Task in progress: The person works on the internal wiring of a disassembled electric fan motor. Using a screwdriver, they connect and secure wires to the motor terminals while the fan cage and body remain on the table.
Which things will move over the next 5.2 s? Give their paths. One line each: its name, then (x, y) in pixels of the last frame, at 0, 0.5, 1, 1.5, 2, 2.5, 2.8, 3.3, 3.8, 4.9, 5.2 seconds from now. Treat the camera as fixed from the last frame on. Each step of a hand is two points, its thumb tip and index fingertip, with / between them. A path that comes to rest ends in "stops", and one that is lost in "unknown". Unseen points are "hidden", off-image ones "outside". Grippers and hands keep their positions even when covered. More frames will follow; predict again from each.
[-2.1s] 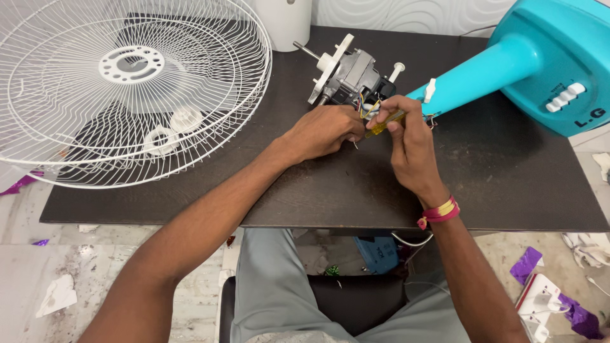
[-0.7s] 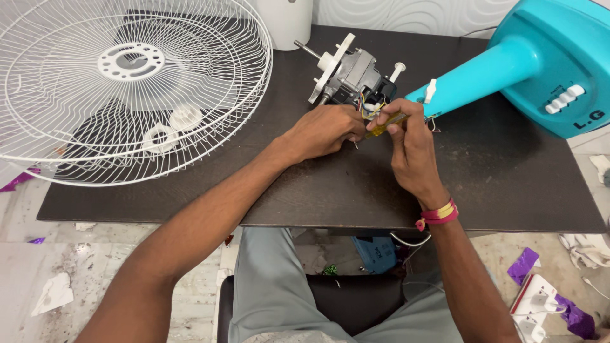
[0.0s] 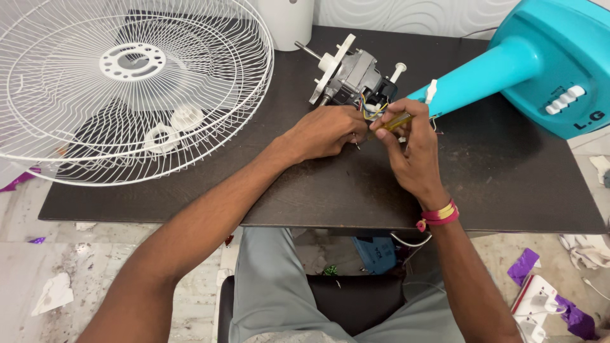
right hand: (379, 129)/(391, 107) (388, 124)/(405, 84) (385, 126)/(398, 84) (383, 127)/(395, 86) (383, 127)/(395, 85) (383, 127)/(395, 86) (385, 126)/(398, 85) (382, 128)/(393, 86) (384, 127)/(397, 85) (373, 129)/(376, 98) (378, 129)/(390, 90)

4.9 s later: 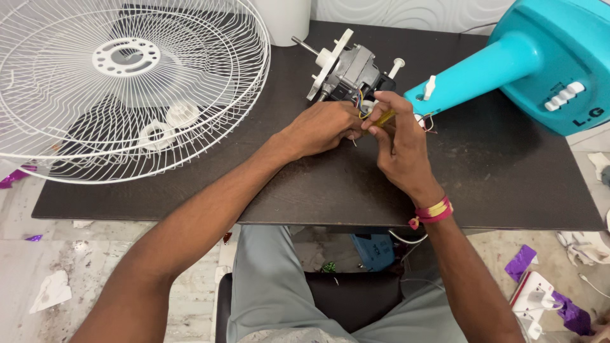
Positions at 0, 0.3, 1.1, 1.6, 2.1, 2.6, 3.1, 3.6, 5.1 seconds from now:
left hand: (352, 134)/(353, 134) (351, 135)/(352, 135) (346, 134)/(351, 133) (344, 136)/(351, 134) (341, 137)/(349, 134) (344, 136)/(353, 135) (345, 136)/(352, 135) (340, 138)/(345, 134) (346, 133)/(349, 134)
right hand: (372, 126)/(376, 93) (378, 125)/(390, 86) (378, 125)/(392, 85) (378, 126)/(392, 86) (377, 126)/(385, 94) (379, 125)/(391, 94) (378, 127)/(388, 94) (374, 127)/(377, 103) (369, 120)/(399, 93)

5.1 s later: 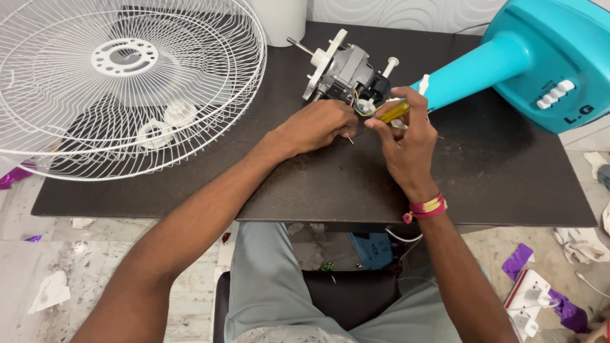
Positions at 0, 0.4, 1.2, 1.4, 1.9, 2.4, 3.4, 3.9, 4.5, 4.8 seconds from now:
yellow-handled screwdriver: (388, 115) (385, 118) (383, 119) (383, 119) (383, 120) (384, 119) (374, 129) (381, 125) stops
right hand: (366, 118)/(394, 91) (362, 122)/(390, 92) (360, 125)/(387, 93) (361, 124)/(388, 93) (360, 124)/(387, 92) (360, 125)/(388, 93) (354, 133)/(371, 106) (360, 129)/(384, 100) stops

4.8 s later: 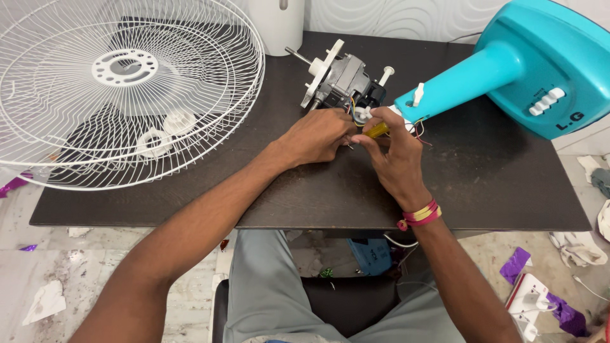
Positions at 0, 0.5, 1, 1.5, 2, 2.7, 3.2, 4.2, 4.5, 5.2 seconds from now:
right hand: (353, 139)/(374, 111) (350, 138)/(368, 110) (352, 139)/(374, 115) (351, 140)/(372, 114) (352, 141)/(370, 115) (356, 138)/(381, 114) (361, 133)/(388, 112) (360, 133)/(385, 112) (361, 133)/(384, 113) (356, 134)/(377, 117)

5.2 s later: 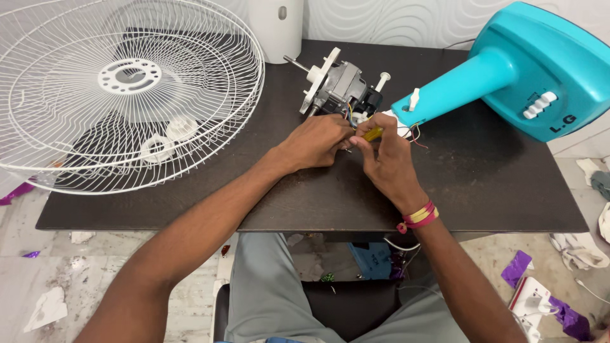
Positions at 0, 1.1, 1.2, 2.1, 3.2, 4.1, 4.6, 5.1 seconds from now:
yellow-handled screwdriver: (371, 134) (370, 141) (367, 147) hidden hidden hidden (364, 145) (364, 145)
thin motor lead wires: (351, 118) (353, 115) (350, 108) (362, 129) (365, 132) (362, 130) (366, 133) (363, 127)
left hand: (340, 148)/(339, 144) (343, 128)/(348, 125) (346, 121)/(346, 117) (357, 136)/(359, 127) (355, 138)/(357, 135) (354, 138)/(354, 133) (359, 139)/(361, 135) (357, 133)/(357, 128)
right hand: (353, 136)/(372, 120) (377, 146)/(369, 135) (377, 150)/(366, 136) (371, 137)/(365, 135) (371, 137)/(366, 153) (364, 139)/(365, 140) (369, 133)/(367, 148) (363, 142)/(371, 135)

